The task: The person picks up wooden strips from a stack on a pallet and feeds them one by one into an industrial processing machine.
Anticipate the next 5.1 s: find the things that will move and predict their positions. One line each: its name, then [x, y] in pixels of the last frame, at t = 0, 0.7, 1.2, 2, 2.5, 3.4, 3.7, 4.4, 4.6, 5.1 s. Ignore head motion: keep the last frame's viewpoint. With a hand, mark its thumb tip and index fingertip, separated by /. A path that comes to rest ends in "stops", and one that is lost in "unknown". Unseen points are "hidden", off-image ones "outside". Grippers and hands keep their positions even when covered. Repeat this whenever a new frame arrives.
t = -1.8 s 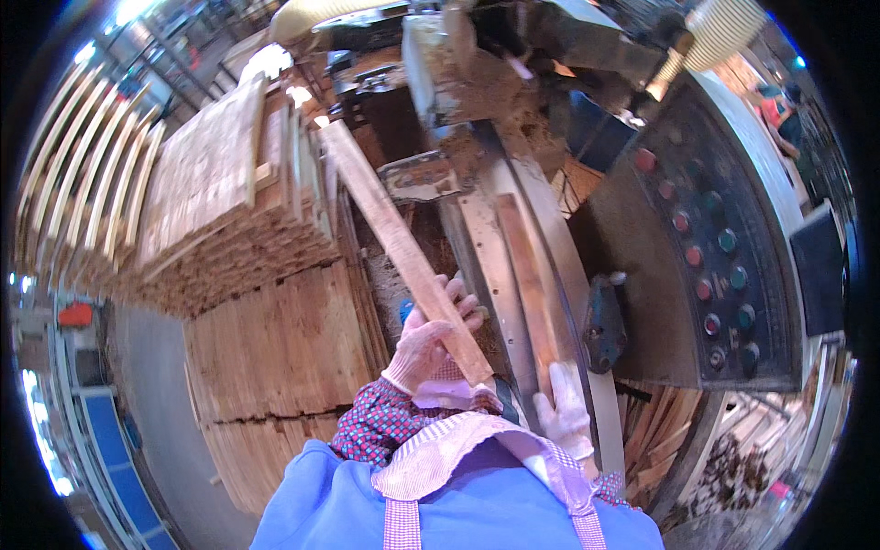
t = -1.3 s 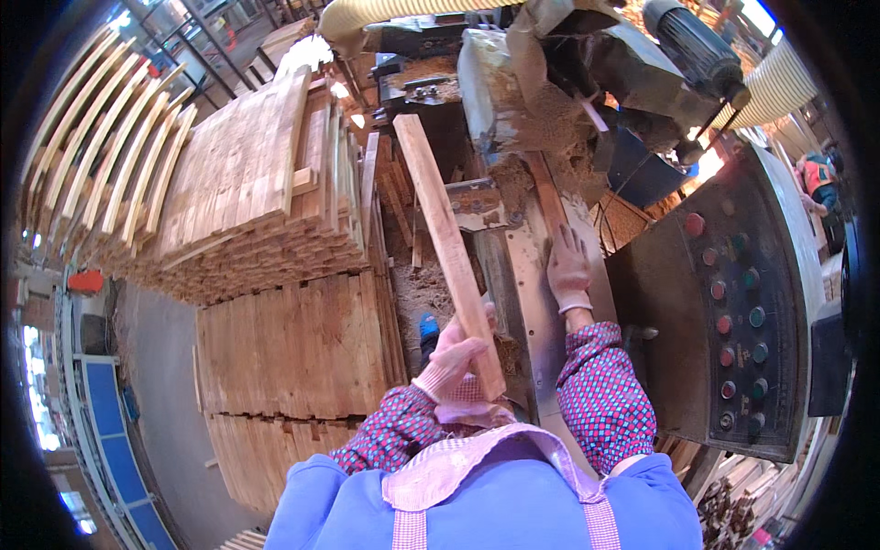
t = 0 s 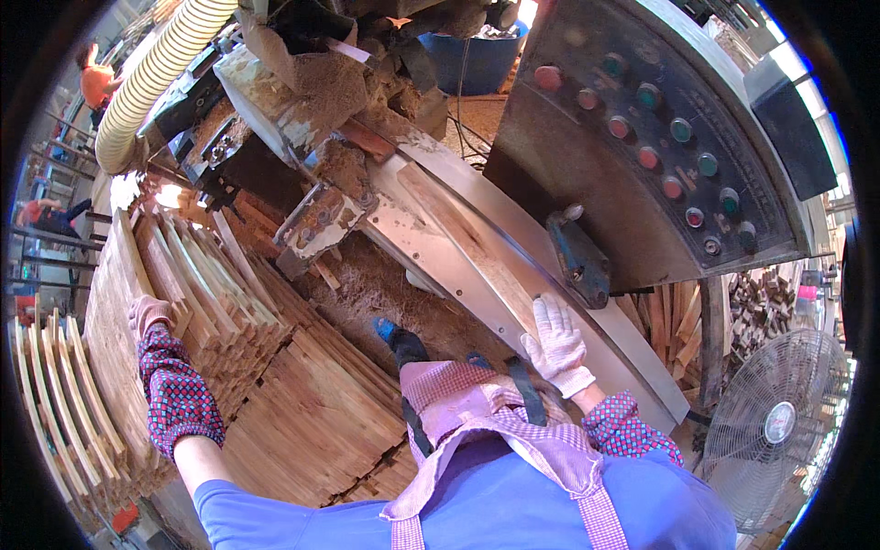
wooden strip: [472, 247] [378, 153] [352, 133] hidden hidden hidden hidden hidden hidden hidden
wooden strip: [142, 282] [185, 345] [250, 380] [310, 373] [312, 342] [482, 253] [395, 159] hidden hidden hidden
wooden strip: [129, 286] [174, 356] [241, 397] [302, 394] [301, 360] [370, 318] [344, 292] [449, 227] [402, 177] [392, 172]
brush with wooden handle: [346, 51] [346, 51] [360, 18] [530, 257] [344, 24] [354, 54] stops
wooden strip: hidden hidden hidden hidden hidden hidden hidden hidden [141, 294] [295, 280]
wooden strip: hidden hidden hidden hidden hidden hidden hidden hidden [129, 301] [277, 305]
left hand: [156, 308]/[140, 310] [214, 390]/[207, 357] [304, 435]/[281, 403] [351, 431]/[327, 392] [352, 397]/[326, 359] [413, 349]/[386, 323] [406, 325]/[379, 301] [159, 319]/[122, 323] [162, 325]/[138, 323] [355, 334]/[347, 311]
right hand: [527, 338]/[539, 301] [398, 165]/[407, 130] [356, 12]/[359, 21] [538, 246]/[535, 242] [357, 19]/[355, 26] [538, 341]/[540, 311] [430, 202]/[421, 181] [522, 316]/[520, 282] [457, 231]/[454, 198] [399, 387]/[384, 318]

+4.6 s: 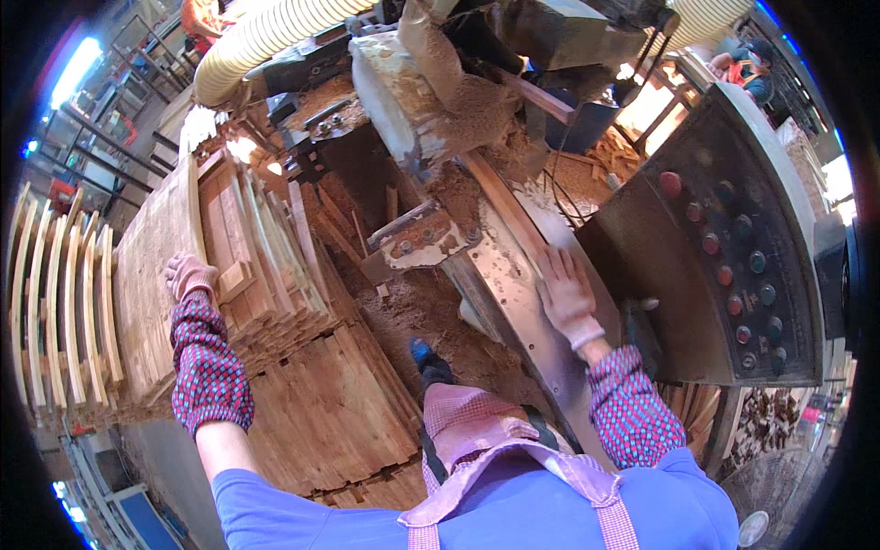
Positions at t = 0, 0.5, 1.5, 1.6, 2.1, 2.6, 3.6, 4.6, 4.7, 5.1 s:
wooden strip: [194, 234] [386, 284] [509, 204] [509, 204] hidden hidden hidden hidden hidden hidden
wooden strip: [179, 236] [373, 308] [419, 275] [467, 283] [517, 227] [505, 207] hidden hidden hidden hidden
wooden strip: hidden hidden hidden hidden [169, 240] [291, 305] [509, 210] hidden hidden hidden
wooden strip: hidden hidden hidden hidden [153, 244] [275, 317] [419, 288] [501, 208] [501, 208] hidden
wooden strip: hidden hidden hidden hidden hidden hidden hidden [246, 286] [260, 295] [548, 334]
wooden strip: hidden hidden hidden hidden hidden hidden hidden [229, 299] [245, 311] [437, 323]
left hand: [207, 273]/[180, 262] [438, 357]/[428, 331] [488, 346]/[470, 312] [464, 342]/[447, 304] [186, 282]/[160, 263] [320, 334]/[311, 304] [463, 322]/[453, 301] [259, 313]/[254, 298] [284, 322]/[275, 304] [459, 338]/[454, 325]
right hand: [540, 283]/[546, 251] [458, 417]/[467, 349] [490, 387]/[499, 325] [521, 397]/[537, 344] [548, 313]/[556, 285] [450, 345]/[444, 297] [497, 321]/[494, 281] [446, 288]/[447, 250] [430, 320]/[427, 275] [571, 435]/[587, 396]

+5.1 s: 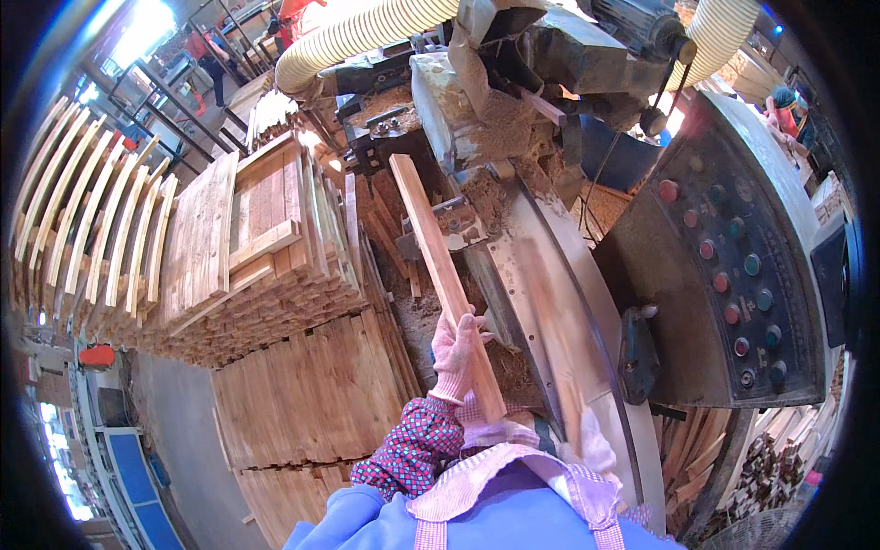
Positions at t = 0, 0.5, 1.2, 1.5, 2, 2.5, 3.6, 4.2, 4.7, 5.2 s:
wooden strip: [557, 337] [527, 199] hidden hidden hidden hidden hidden hidden hidden hidden
wooden strip: [448, 286] [440, 252] [541, 253] [518, 200] [513, 190] hidden hidden hidden hidden hidden
wooden strip: hidden hidden [228, 206] [228, 206] [401, 262] [534, 247] hidden hidden hidden hidden
wooden strip: hidden hidden [213, 208] [213, 208] [384, 272] [449, 290] [533, 212] [488, 181] hidden hidden
wooden strip: hidden hidden hidden hidden hidden hidden [223, 206] [342, 273] [562, 322] [520, 220]
wooden strip: hidden hidden hidden hidden hidden hidden [209, 210] [323, 282] [453, 307] [429, 268]
left hand: [469, 315]/[468, 307] [471, 308]/[461, 291] [246, 242]/[213, 224] [228, 256]/[211, 241] [425, 322]/[419, 306] [474, 343]/[469, 330] [235, 243]/[201, 229] [369, 301]/[361, 288] [480, 346]/[477, 337] [478, 316]/[472, 306]
right hand: [563, 440]/[586, 404] [538, 246]/[540, 222] [567, 361]/[581, 332] [542, 252]/[547, 229] [440, 386]/[461, 329] [562, 329]/[571, 304] [565, 275]/[566, 252] [399, 358]/[409, 298] [576, 412]/[587, 385] [491, 325]/[502, 275]

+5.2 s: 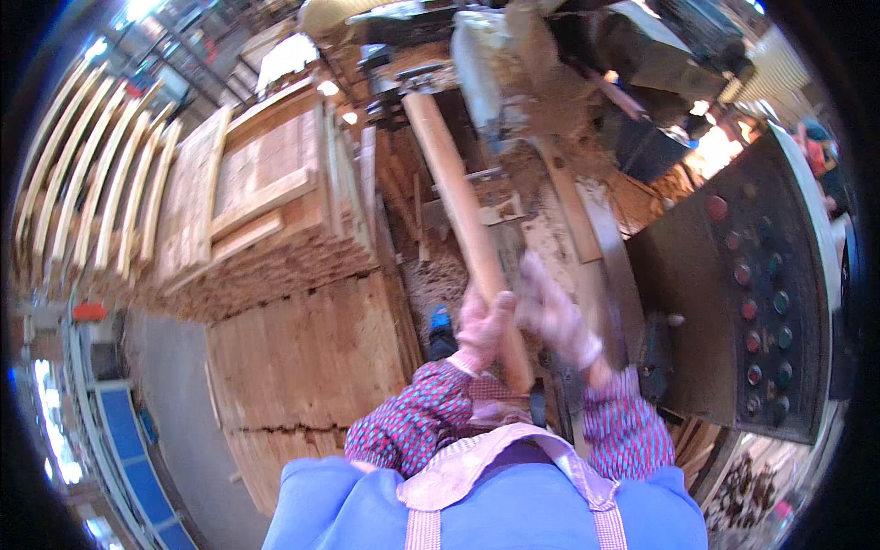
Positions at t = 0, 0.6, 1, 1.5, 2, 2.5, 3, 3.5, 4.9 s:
wooden strip: [470, 241] [578, 212] [550, 169] [562, 161] hidden hidden hidden hidden hidden
wooden strip: hidden [217, 166] [219, 169] [503, 272] [584, 209] [570, 181] hidden hidden hidden
wooden strip: hidden [202, 171] [207, 171] [454, 257] [466, 255] [552, 288] [584, 191] [556, 185] hidden
wooden strip: hidden hidden hidden hidden hidden [209, 172] [209, 172] [245, 206] [557, 165]
wooden strip: hidden hidden hidden hidden hidden [195, 177] [195, 177] [235, 212] [542, 262]
left hand: [512, 297]/[505, 285] [234, 201]/[201, 185] [221, 219]/[219, 219] [496, 330]/[492, 311] [494, 325]/[490, 310] [482, 316]/[478, 281] [216, 209]/[186, 198] [265, 245]/[271, 242] [461, 299]/[447, 267]
right hand: [525, 308]/[541, 257] [603, 306]/[611, 280] [560, 213]/[561, 190] [510, 396]/[543, 345] [595, 280]/[601, 259] [548, 403]/[579, 360] [606, 268]/[611, 245] [475, 277]/[478, 247] [545, 398]/[569, 357]

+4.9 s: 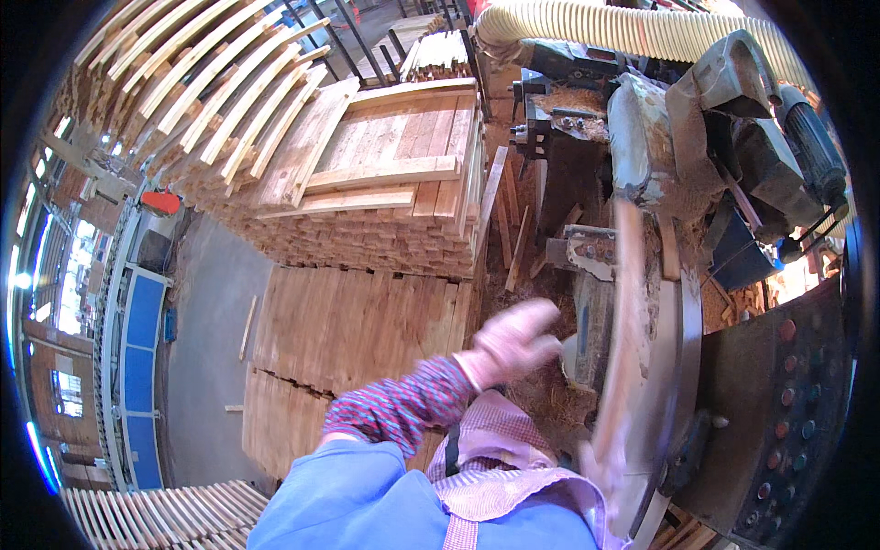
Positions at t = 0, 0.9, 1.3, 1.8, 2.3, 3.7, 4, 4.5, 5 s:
wooden strip: [626, 330] [669, 261] hidden hidden hidden hidden hidden hidden hidden
wooden strip: [319, 142] [363, 155] [583, 280] [672, 297] [668, 256] hidden hidden hidden hidden
wooden strip: [301, 143] [352, 152] [545, 266] [566, 279] [611, 296] hidden hidden hidden hidden
wooden strip: hidden hidden [306, 148] [306, 148] [306, 148] [582, 274] [658, 405] [675, 271] hidden
wooden strip: hidden hidden [288, 150] [288, 150] [288, 150] [541, 277] [574, 326] [546, 265] [616, 390]
left hand: [549, 339]/[545, 306] [351, 187]/[356, 184] [551, 331]/[556, 319] [561, 351]/[563, 341] [571, 365]/[573, 326] [564, 348]/[558, 323] [579, 378]/[576, 366] [565, 331]/[556, 321] [419, 227]/[397, 196]
right hand: [581, 455]/[615, 425] [634, 295]/[644, 277] [547, 416]/[594, 377] [660, 375]/[678, 356] [583, 429]/[621, 394] [545, 405]/[591, 358] [613, 483]/[644, 463] [649, 304]/[651, 287] [600, 492]/[632, 473]

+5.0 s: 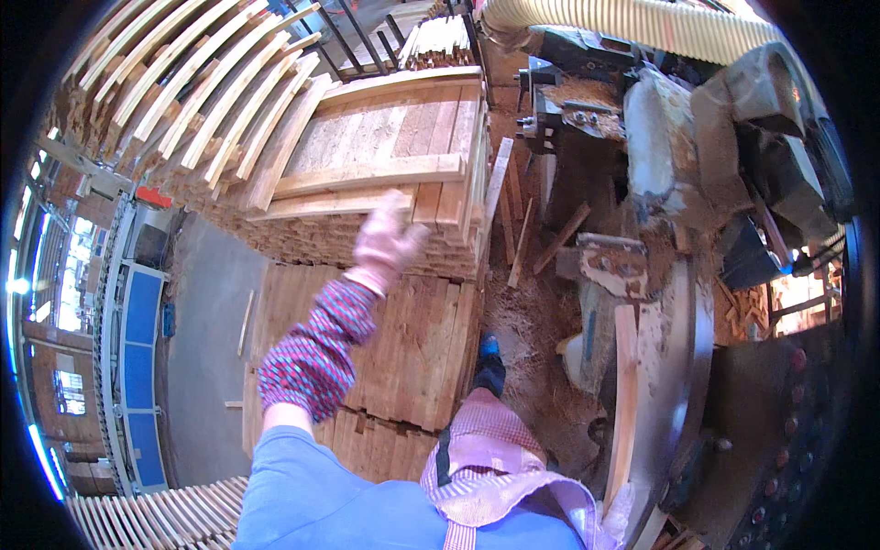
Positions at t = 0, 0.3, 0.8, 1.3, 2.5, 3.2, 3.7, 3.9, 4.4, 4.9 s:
wooden strip: [624, 406] [649, 410] [690, 298] [694, 261] hidden hidden hidden hidden hidden hidden
wooden strip: [290, 142] [290, 142] [302, 122] [528, 221] [688, 261] hidden hidden hidden hidden hidden
wooden strip: [274, 143] [274, 143] [292, 121] [513, 221] [641, 385] [682, 278] [677, 245] hidden hidden hidden
wooden strip: [367, 173] [367, 173] [367, 173] [367, 173] [367, 173] [367, 173] [367, 173] [373, 164] [486, 279] [650, 411]
wooden strip: [330, 203] [330, 203] [330, 203] [330, 203] [330, 203] [351, 192] [348, 232] [364, 228] [410, 351] [544, 366]
wooden strip: hidden hidden hidden hidden hidden [312, 223] [312, 223] [312, 223] [378, 332] [561, 367]
left hand: [421, 231]/[396, 197] [309, 163]/[280, 146] [281, 164]/[271, 156] [517, 306]/[530, 297] [483, 207]/[446, 186] [368, 175]/[346, 172] [372, 218]/[340, 229] [370, 220]/[367, 224] [446, 374]/[438, 363] [543, 418]/[538, 373]
right hand: [603, 502]/[635, 485] [619, 488]/[648, 475] [685, 354]/[699, 338] [518, 378]/[557, 324] [594, 487]/[631, 465] [666, 303]/[681, 285] [499, 203]/[509, 167] [438, 174]/[440, 140] [568, 373]/[569, 334] [606, 500]/[630, 489]

